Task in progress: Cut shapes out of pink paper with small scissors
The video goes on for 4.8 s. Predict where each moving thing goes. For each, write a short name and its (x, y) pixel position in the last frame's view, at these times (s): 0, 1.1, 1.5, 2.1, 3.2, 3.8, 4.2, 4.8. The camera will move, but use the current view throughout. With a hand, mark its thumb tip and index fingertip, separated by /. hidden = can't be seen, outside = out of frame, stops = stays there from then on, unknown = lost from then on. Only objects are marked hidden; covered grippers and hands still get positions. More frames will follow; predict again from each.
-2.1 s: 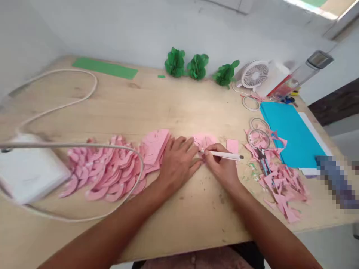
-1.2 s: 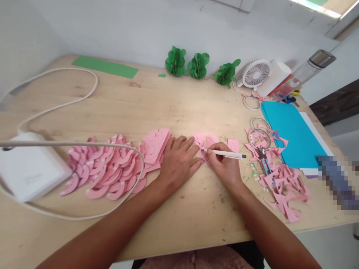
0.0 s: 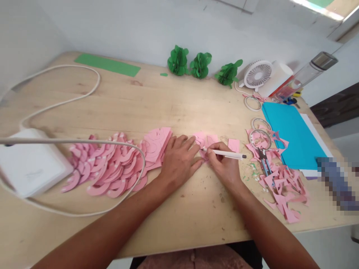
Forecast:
white pen: (225, 154) (227, 154) (228, 154) (229, 155) (227, 157) (231, 153) (227, 155) (237, 154)
right hand: (210, 151)/(208, 153) (213, 151)/(211, 154) (213, 152)/(212, 155) (214, 152)/(213, 156) (210, 156)/(211, 160) (215, 152)/(213, 155) (211, 151)/(209, 154) (224, 145)/(219, 140)

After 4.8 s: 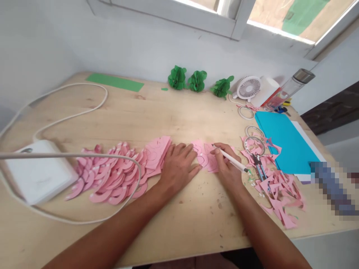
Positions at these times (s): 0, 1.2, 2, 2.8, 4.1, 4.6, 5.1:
white pen: (231, 159) (220, 158) (207, 156) (216, 148) hidden hidden (222, 154)
pink paper with traced lines: (205, 155) (204, 154) (201, 147) (206, 133) stops
curved pink paper template: (201, 159) (204, 181) (204, 181) (209, 164) hidden (206, 150) (206, 150)
left hand: (198, 165)/(198, 158) (198, 162)/(200, 161) (199, 181)/(204, 172) (208, 174)/(209, 163) unknown
right hand: (218, 151)/(214, 147) (217, 153)/(213, 143) (204, 161)/(204, 147) (213, 151)/(212, 138) unknown

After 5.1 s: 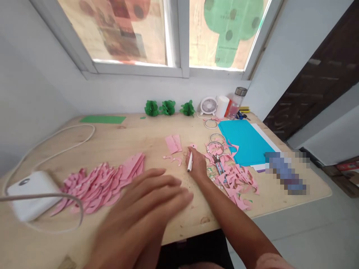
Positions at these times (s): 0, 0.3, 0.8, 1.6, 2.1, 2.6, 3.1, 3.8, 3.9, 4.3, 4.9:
white pen: (190, 161) (195, 154) (198, 142) stops
left hand: (157, 213)/(175, 197) (170, 175)/(176, 170) (172, 178)/(177, 175) (171, 178)/(175, 175) (171, 178)/(174, 175) (172, 179)/(175, 175) (173, 181)/(176, 178) (174, 182)/(177, 178) (174, 181)/(177, 179) (173, 181)/(177, 178) (170, 179)/(175, 175)
right hand: (189, 157)/(188, 149) (193, 155)/(190, 145) (198, 139)/(194, 137) (229, 181)/(226, 173) (230, 185)/(228, 177) (228, 186)/(225, 184) (228, 187)/(226, 187) (230, 187)/(228, 182) stops

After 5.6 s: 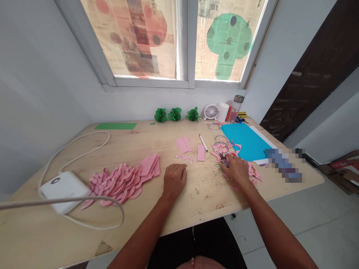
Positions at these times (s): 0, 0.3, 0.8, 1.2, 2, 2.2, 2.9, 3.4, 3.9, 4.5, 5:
small scissors: (224, 160) (224, 160) (218, 155) (205, 153) (200, 158) (201, 158) (212, 151) stops
left hand: (183, 172)/(188, 169) (184, 172)/(188, 169) (184, 171)/(188, 169) (183, 170)/(186, 167) (199, 156)/(200, 156) (198, 156)/(200, 156) (200, 154)/(197, 151) (197, 152)/(198, 150) (199, 153)/(197, 148) (198, 148)/(198, 147) (197, 149)/(196, 144)
right hand: (222, 163)/(226, 159) (223, 163)/(226, 157) (220, 159)/(220, 150) (207, 157)/(205, 147) (202, 161)/(199, 151) (201, 161)/(198, 152) (210, 152)/(210, 148) (212, 151)/(211, 148) stops

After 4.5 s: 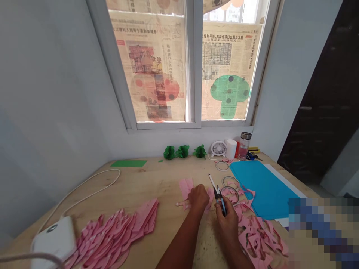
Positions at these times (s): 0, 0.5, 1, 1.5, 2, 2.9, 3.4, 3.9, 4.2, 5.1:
small scissors: (220, 202) (221, 200) (206, 193) (202, 193) (199, 198) (191, 205) stops
small pink paper rectangle: (209, 197) (199, 198) (190, 198) (189, 196) (182, 188) (176, 190) (178, 191) stops
left hand: (203, 194)/(204, 191) (199, 197)/(199, 191) (184, 197)/(183, 199) (187, 195)/(187, 199) (186, 192)/(184, 195) (181, 189)/(183, 194) (184, 189)/(185, 197) stops
right hand: (218, 204)/(219, 197) (218, 204)/(219, 198) (200, 198)/(202, 195) (195, 198)/(198, 191) (199, 195)/(194, 196) (192, 199)/(186, 202) (190, 200)/(187, 207) stops

